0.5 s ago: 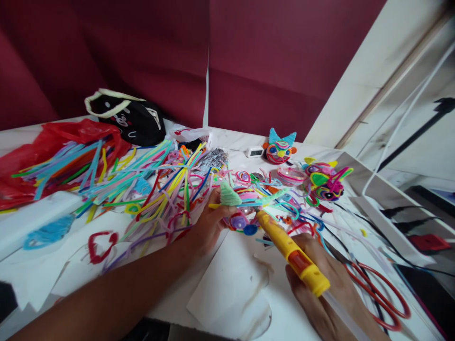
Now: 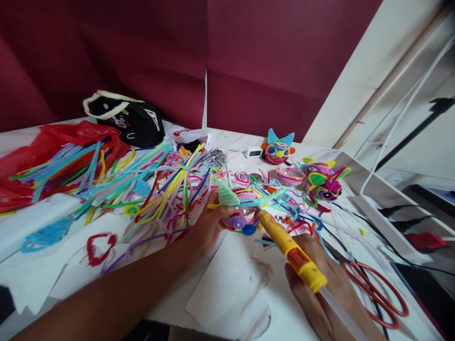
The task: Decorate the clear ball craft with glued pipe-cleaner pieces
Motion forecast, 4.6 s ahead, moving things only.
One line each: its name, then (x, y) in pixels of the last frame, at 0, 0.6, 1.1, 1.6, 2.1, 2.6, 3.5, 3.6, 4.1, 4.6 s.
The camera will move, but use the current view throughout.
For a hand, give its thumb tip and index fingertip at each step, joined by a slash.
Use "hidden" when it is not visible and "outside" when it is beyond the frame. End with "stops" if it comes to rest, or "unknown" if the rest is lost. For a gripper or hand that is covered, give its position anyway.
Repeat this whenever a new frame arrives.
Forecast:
yellow hot glue gun: (291, 252) (303, 280) (281, 300) (276, 300) stops
left hand: (235, 208)/(233, 193) (234, 207)/(232, 200) (232, 205)/(229, 203) unknown
right hand: (278, 267)/(276, 243) (297, 287)/(289, 258) (295, 307)/(277, 288) (282, 249)/(270, 217) (272, 241)/(258, 211) (272, 240)/(259, 211) (273, 238)/(260, 213) stops

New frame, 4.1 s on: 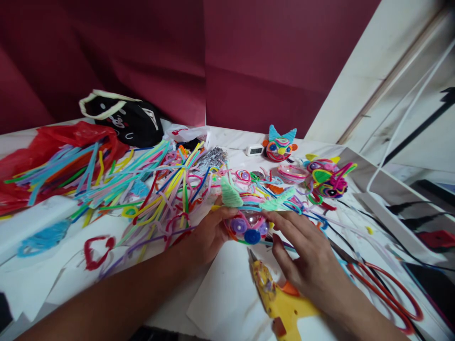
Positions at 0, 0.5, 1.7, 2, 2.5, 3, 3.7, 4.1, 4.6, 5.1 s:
clear ball craft with mint-green ears and blue nose: (247, 222) (248, 223) (251, 224) (252, 224) (260, 221) (260, 221) (258, 221) (259, 223) stops
left hand: (239, 210)/(245, 205) (239, 211)/(247, 210) (240, 212)/(249, 204) (241, 213)/(253, 210) (249, 235)/(263, 216) (259, 249)/(267, 214) (258, 250)/(263, 211) (259, 252)/(268, 213) (256, 254)/(263, 217) (257, 256)/(261, 218)
right hand: (277, 240)/(263, 216) (279, 238)/(263, 216) (265, 246)/(267, 218) (265, 246)/(267, 218) (274, 244)/(277, 217) (271, 246)/(275, 218) (271, 245)/(275, 218) (274, 248)/(277, 220) stops

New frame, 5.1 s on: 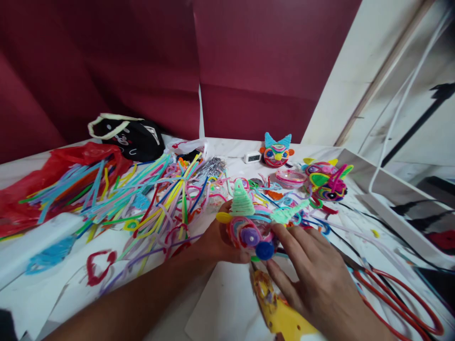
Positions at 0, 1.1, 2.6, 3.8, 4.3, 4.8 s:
right hand: (271, 259)/(270, 229) (272, 257)/(270, 229) (271, 257)/(271, 226) (271, 262)/(271, 229) (261, 259)/(269, 228) (268, 257)/(271, 228)

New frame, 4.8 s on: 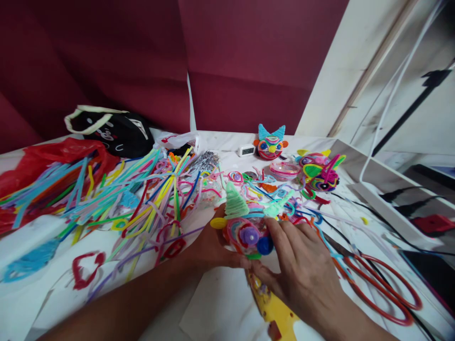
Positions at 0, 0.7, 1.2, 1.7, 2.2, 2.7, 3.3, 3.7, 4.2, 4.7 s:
clear ball craft with mint-green ears and blue nose: (249, 233) (248, 235) (248, 237) (248, 239) (247, 239) (247, 239) (247, 239) (247, 238) (246, 236) (241, 222)
left hand: (251, 271)/(252, 215) (250, 272)/(248, 214) (249, 272)/(243, 204) (249, 270)/(245, 205) (248, 271)/(250, 226) (249, 270)/(247, 240) (249, 270)/(250, 224) (250, 270)/(249, 228) (249, 270)/(248, 231) (247, 258)/(247, 210)
right hand: (260, 251)/(264, 222) (261, 252)/(263, 223) (257, 253)/(263, 223) (256, 254)/(264, 224) (256, 253)/(264, 224) (255, 253)/(264, 223) (258, 252)/(264, 222) (257, 252)/(265, 221) (258, 251)/(266, 221) (257, 259)/(276, 214)

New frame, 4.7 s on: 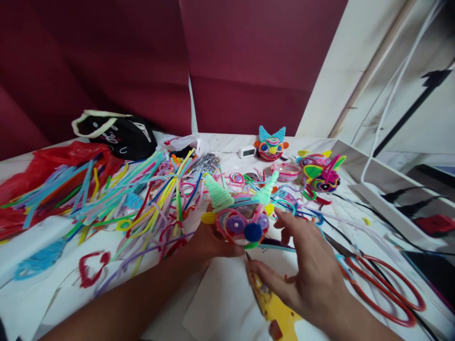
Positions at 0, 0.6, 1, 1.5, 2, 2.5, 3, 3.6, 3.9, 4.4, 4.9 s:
clear ball craft with mint-green ears and blue nose: (242, 222) (237, 217) (236, 217) (239, 219) (247, 220) (280, 207) (287, 206) (301, 216) (292, 216) stops
left hand: (248, 257)/(248, 210) (244, 254)/(243, 214) (243, 248)/(242, 210) (242, 256)/(246, 222) (242, 261)/(247, 209) (226, 215)/(226, 191) (228, 202)/(230, 197) (312, 193)/(305, 188) (300, 190)/(298, 193) (293, 193)/(296, 191) (295, 202)/(291, 180)
right hand: (258, 258)/(276, 213) (257, 243)/(272, 209) (240, 245)/(246, 217) (241, 249)/(249, 217) (251, 249)/(256, 219) (280, 234)/(283, 202) (285, 233)/(291, 197) (284, 238)/(291, 197) (282, 241)/(291, 202) (282, 245)/(290, 200) (287, 248)/(291, 198)

